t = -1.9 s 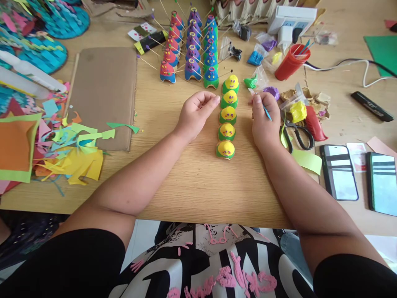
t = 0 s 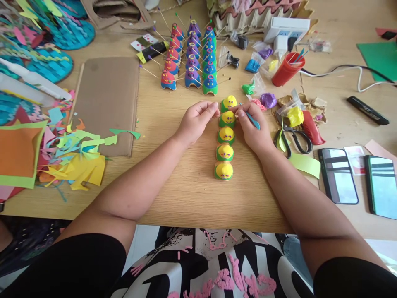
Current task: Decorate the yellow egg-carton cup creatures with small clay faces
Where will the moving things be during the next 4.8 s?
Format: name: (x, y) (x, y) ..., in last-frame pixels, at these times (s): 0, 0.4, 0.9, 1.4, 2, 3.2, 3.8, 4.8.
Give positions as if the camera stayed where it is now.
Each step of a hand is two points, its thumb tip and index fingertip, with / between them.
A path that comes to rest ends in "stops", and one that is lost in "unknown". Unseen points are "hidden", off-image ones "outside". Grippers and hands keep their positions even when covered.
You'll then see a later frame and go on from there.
left hand: (220, 99)/(216, 114) (220, 98)/(217, 111) (222, 103)/(217, 109) (223, 117)/(221, 112) (225, 119)/(222, 117) (234, 120)/(223, 119) (233, 121)/(225, 119) (225, 116)/(223, 114)

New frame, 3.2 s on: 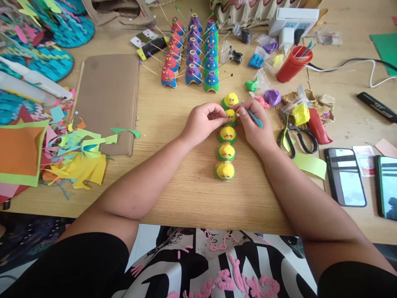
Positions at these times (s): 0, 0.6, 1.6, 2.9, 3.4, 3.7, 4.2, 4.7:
left hand: (235, 118)/(224, 117) (235, 119)/(226, 117) (227, 114)/(224, 113) (224, 106)/(225, 107) (223, 103)/(221, 106) (225, 106)/(221, 111) (228, 112)/(225, 112) (233, 115)/(226, 116)
right hand: (239, 109)/(233, 113) (239, 108)/(233, 113) (240, 109)/(239, 114) (244, 105)/(242, 114) (242, 106)/(242, 114) (244, 106)/(243, 114) (242, 107)/(243, 115) (239, 109)/(239, 118)

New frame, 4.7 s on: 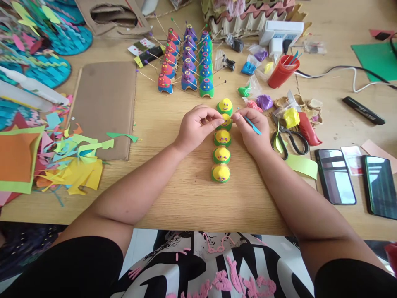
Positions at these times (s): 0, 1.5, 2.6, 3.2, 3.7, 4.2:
left hand: (227, 120)/(220, 120) (224, 124)/(229, 119) (217, 120)/(219, 113) (216, 117)/(219, 112) (228, 124)/(227, 121) (226, 123)/(225, 123)
right hand: (232, 114)/(233, 122) (224, 124)/(225, 126) (224, 123)/(230, 124) (241, 109)/(237, 119) (239, 116)/(235, 128) (234, 114)/(237, 121)

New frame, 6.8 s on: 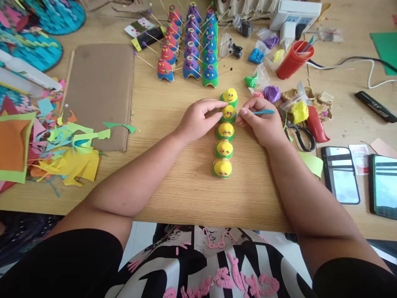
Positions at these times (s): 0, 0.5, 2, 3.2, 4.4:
blue sculpting tool: (259, 113) (260, 112) (248, 118) stops
right hand: (240, 109)/(242, 113) (241, 108)/(242, 111) (227, 114)/(231, 117) stops

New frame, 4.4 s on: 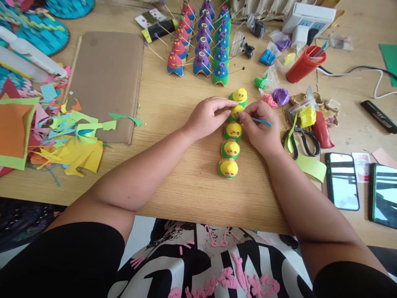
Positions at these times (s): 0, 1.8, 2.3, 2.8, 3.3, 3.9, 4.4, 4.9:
yellow and green egg-carton strip: (233, 132) (231, 140) stops
blue sculpting tool: (258, 121) (289, 110) (269, 119) (261, 124) (266, 121) (267, 120) (262, 122) (275, 114)
left hand: (232, 112)/(240, 106) (226, 114)/(235, 112) (240, 112)/(240, 105) (246, 119)/(244, 116) (241, 113)/(241, 112) (241, 115)/(240, 113) (238, 110)/(236, 110) (233, 100)/(233, 103)
right hand: (238, 114)/(241, 117) (279, 93)/(272, 102) (261, 105)/(251, 123) (250, 114)/(239, 123) (243, 111)/(241, 115) (245, 111)/(241, 117) (239, 110)/(241, 117) (260, 100)/(252, 116)

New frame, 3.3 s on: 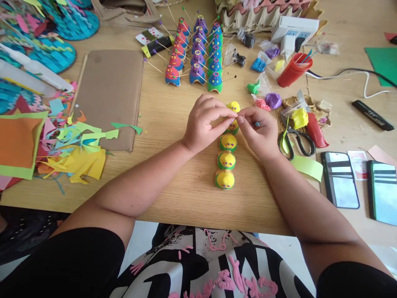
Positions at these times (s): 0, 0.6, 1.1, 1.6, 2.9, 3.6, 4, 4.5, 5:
blue sculpting tool: (257, 124) (259, 124) (254, 125) (266, 117) (254, 118) (252, 118) (256, 118) (255, 117) (253, 119)
left hand: (234, 118)/(234, 116) (234, 119)/(234, 118) (232, 115)/(230, 115) (226, 106)/(227, 109) (223, 104)/(222, 103) (227, 103)/(218, 108) (226, 104)/(219, 109) (222, 96)/(217, 112) (228, 106)/(222, 111)
right hand: (235, 116)/(235, 119) (236, 116)/(235, 122) (232, 115)/(235, 121) (251, 105)/(245, 120) (239, 109)/(243, 119) (240, 110)/(241, 116) (245, 108)/(245, 117) (239, 111)/(242, 113) (242, 113)/(241, 112)

